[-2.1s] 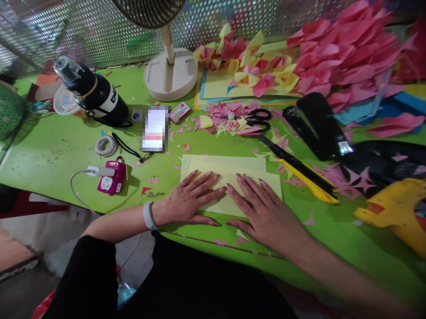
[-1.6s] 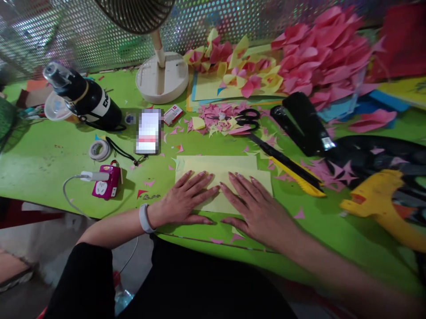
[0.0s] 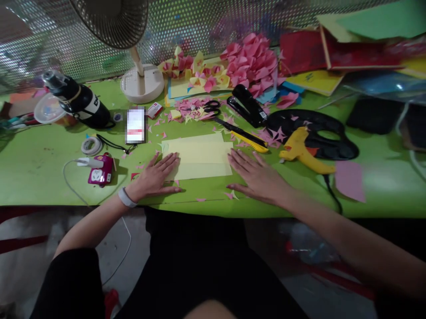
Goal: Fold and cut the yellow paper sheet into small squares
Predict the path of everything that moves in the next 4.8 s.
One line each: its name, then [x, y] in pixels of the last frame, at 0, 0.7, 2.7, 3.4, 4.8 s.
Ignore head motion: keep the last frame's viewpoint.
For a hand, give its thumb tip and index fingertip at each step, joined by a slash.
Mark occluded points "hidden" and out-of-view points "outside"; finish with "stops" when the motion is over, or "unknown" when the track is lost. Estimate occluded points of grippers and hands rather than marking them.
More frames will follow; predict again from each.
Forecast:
yellow paper sheet: [196, 158] [190, 163] [183, 155] [179, 155] [177, 154]
yellow and black utility knife: [245, 137] [245, 137] [245, 137] [238, 132] [251, 141]
right hand: [226, 186]/[227, 154] [183, 162]/[194, 165] [212, 166]/[230, 165] [232, 135]/[237, 128] [258, 142]/[246, 138]

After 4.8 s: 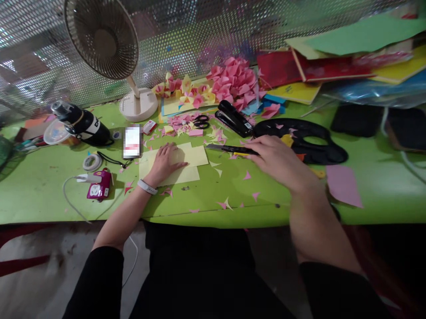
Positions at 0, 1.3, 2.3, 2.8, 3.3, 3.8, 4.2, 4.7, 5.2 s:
yellow and black utility knife: [238, 152] [235, 152] [234, 148] [232, 151] [230, 158] [233, 157] [232, 161] [226, 167] [219, 169]
left hand: [187, 164]/[178, 148] [186, 163]/[180, 147] [186, 164]/[188, 148] stops
right hand: [246, 152]/[236, 149] [238, 155]/[227, 150] [241, 152]/[230, 145] [237, 153]/[227, 149] [228, 162]/[222, 155] [230, 162]/[224, 158] [233, 166]/[225, 161] [225, 172]/[220, 167] [217, 173]/[211, 169]

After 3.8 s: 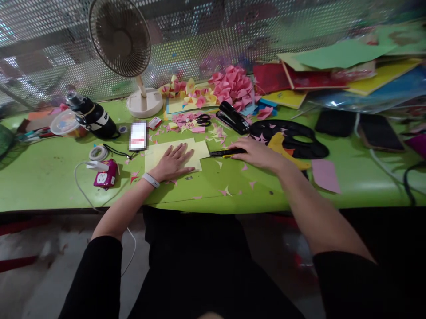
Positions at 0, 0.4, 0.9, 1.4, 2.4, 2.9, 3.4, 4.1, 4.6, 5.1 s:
yellow and black utility knife: [232, 152] [231, 156] [225, 162] [218, 163] [207, 165] [203, 168] [196, 169] [185, 171] [182, 185] [200, 184]
right hand: [229, 156]/[224, 153] [232, 160]/[225, 156] [226, 164]/[220, 161] [218, 165]/[212, 162] [207, 168]/[201, 163] [204, 170]/[198, 166] [197, 172]/[193, 168] [187, 173]/[182, 171] [190, 186]/[183, 185] [196, 151]/[196, 145]

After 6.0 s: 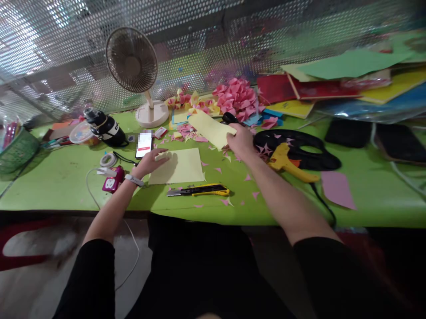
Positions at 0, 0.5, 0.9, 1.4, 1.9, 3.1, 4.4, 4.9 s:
yellow paper sheet: [176, 167] [185, 161] [184, 159] [189, 167] stops
left hand: [169, 159]/[168, 150] [181, 174]/[179, 156] [175, 183]/[179, 162] [171, 169]/[166, 176] [165, 170]/[159, 156] [197, 197]/[195, 170] [196, 196]/[195, 168] unknown
right hand: [228, 133]/[228, 125] [194, 180]/[188, 166] [197, 164]/[194, 165] [201, 166]/[210, 170] [204, 170]/[218, 174] [201, 189]/[195, 164] [199, 187]/[194, 163] [199, 187]/[194, 164]

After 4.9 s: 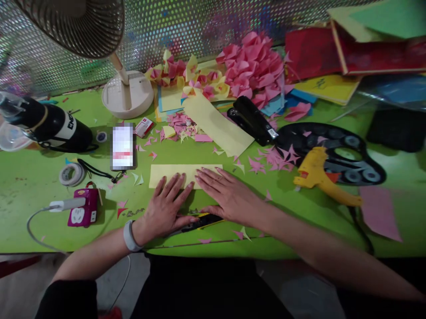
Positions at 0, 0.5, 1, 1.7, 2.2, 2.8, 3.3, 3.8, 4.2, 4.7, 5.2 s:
yellow paper sheet: [187, 176] [188, 177] [188, 181] [185, 182] [184, 179] [187, 179] [196, 178] [182, 181] [176, 171] [171, 167] [172, 167]
yellow and black utility knife: [200, 222] [200, 222] [200, 222] [200, 222] [200, 222] [200, 222] [200, 222] [200, 222] [200, 222] [231, 178] [236, 162]
right hand: [201, 210]/[193, 177] [202, 215]/[194, 177] [220, 212]/[213, 179] [170, 188]/[183, 192] [189, 190]/[203, 192] [205, 189]/[225, 189] [202, 189]/[221, 188] [202, 189]/[221, 186] [193, 207]/[200, 196] [228, 183]/[229, 176] [233, 163]/[234, 159]

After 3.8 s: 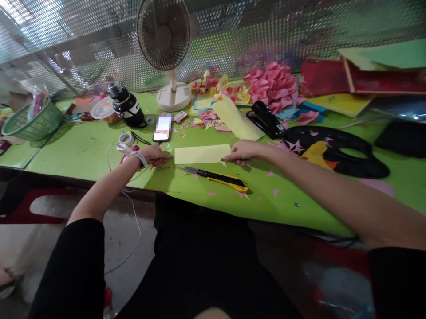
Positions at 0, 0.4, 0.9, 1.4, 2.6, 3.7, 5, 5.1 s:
yellow paper sheet: [202, 154] [200, 147] [196, 145] [196, 146] [198, 147] [195, 148] [198, 149] [199, 149]
yellow and black utility knife: [219, 179] [219, 179] [242, 151] [249, 144] [246, 146] [245, 157] [256, 141] [257, 143]
left hand: [173, 156]/[163, 161] [198, 150]/[198, 139] [208, 144]/[201, 129] [213, 150]/[204, 140] [212, 143]/[209, 142] [206, 165]/[211, 150] [214, 143]/[204, 148] [213, 143]/[204, 147]
right hand: [217, 164]/[234, 162] [208, 169]/[215, 167] [239, 157]/[242, 156] [247, 147]/[249, 147] [250, 150]/[245, 146] [243, 159]/[237, 158] [262, 145]/[252, 139] [263, 147]/[253, 140]

